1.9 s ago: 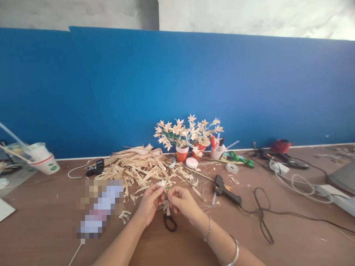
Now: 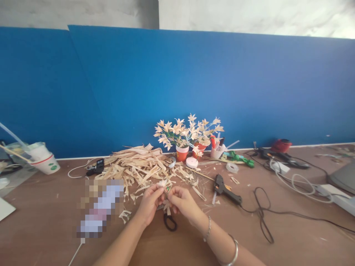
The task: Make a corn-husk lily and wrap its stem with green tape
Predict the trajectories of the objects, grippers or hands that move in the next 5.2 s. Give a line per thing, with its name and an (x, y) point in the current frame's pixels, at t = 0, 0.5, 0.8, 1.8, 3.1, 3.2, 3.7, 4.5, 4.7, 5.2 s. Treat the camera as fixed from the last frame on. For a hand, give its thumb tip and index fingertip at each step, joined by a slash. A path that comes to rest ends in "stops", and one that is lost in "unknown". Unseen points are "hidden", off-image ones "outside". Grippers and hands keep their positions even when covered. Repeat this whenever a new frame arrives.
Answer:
black hot glue gun: (225, 190) (225, 190) (225, 190) (225, 190) (225, 190) (225, 190) (223, 186) (185, 192) (183, 196) (180, 195)
right hand: (166, 193)/(170, 199) (165, 194)/(168, 200) (165, 195)/(168, 200) (164, 195)/(166, 200) (179, 192)/(173, 185) (193, 180)/(188, 176) (229, 193)/(225, 185) (185, 192)/(187, 193) (186, 197)/(184, 196) (184, 198)/(184, 197)

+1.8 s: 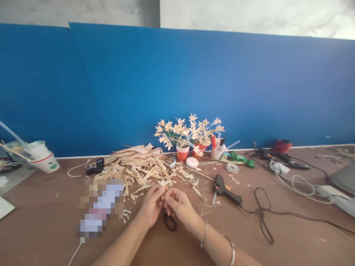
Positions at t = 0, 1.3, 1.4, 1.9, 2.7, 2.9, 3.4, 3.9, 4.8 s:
corn-husk lily with green-taped stem: (164, 185) (160, 180) (159, 179) (165, 185) (166, 184) stops
black hot glue gun: (225, 190) (225, 190) (225, 190) (223, 186) (186, 192) (183, 196) (180, 195) stops
right hand: (164, 195)/(166, 200) (179, 192)/(173, 184) (194, 180)/(188, 176) (229, 193)/(225, 185) (185, 192)/(187, 193) (186, 197)/(184, 196) stops

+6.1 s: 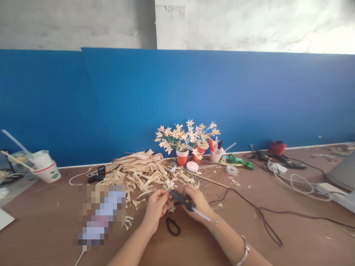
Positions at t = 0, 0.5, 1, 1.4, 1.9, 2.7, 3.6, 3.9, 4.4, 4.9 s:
black hot glue gun: (182, 199) (182, 199) (182, 199) (182, 199) (182, 201) (223, 188) (227, 193) stops
right hand: (185, 202)/(186, 202) (186, 202)/(186, 202) (185, 202)/(186, 201) (185, 203)/(186, 202) (185, 203)/(186, 203) (229, 193)/(228, 187) (171, 189)/(171, 189) (172, 192)/(168, 191) (172, 194)/(167, 189) (169, 191)/(168, 193)

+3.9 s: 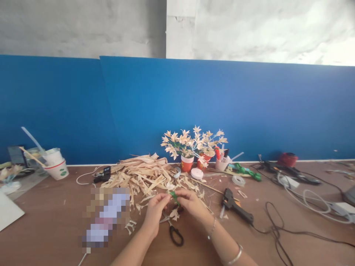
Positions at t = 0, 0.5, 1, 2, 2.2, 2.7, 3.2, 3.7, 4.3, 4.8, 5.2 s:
right hand: (175, 199)/(172, 197) (176, 201)/(171, 196) (173, 197)/(172, 200) (175, 196)/(174, 201) (172, 196)/(172, 195) (175, 192)/(175, 195) (173, 194)/(178, 194) (176, 194)/(182, 193) (176, 195)/(181, 195) (175, 195)/(173, 198) (175, 195)/(173, 198)

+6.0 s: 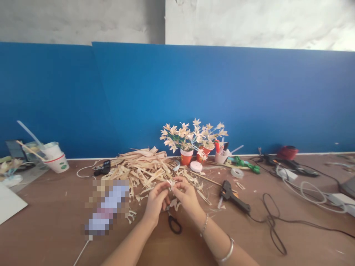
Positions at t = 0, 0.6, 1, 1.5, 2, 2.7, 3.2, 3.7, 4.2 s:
corn-husk lily with green-taped stem: (171, 185) (171, 184) (166, 183) stops

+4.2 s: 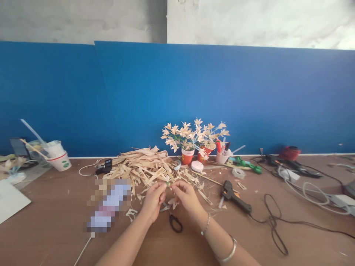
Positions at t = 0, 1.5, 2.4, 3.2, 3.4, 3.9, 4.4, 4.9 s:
corn-husk lily with green-taped stem: (167, 181) (171, 191) hidden (171, 190) (171, 190) (172, 191) (172, 203) (173, 200)
small corn-husk blossom: (174, 202) (175, 204) hidden hidden (181, 201) (181, 200) (177, 211) (180, 210)
left hand: (167, 185)/(166, 189) (174, 193)/(173, 193) (172, 189)/(171, 194) (172, 189)/(173, 190) (172, 190)/(173, 189) (169, 186)/(169, 189) (170, 195)/(168, 197) (171, 193)/(172, 195)
right hand: (171, 186)/(172, 190) (174, 196)/(175, 198) (175, 193)/(174, 191) (178, 192)/(174, 192) (175, 193)/(175, 194) (177, 184)/(173, 185) (175, 192)/(167, 190) (171, 196)/(169, 194)

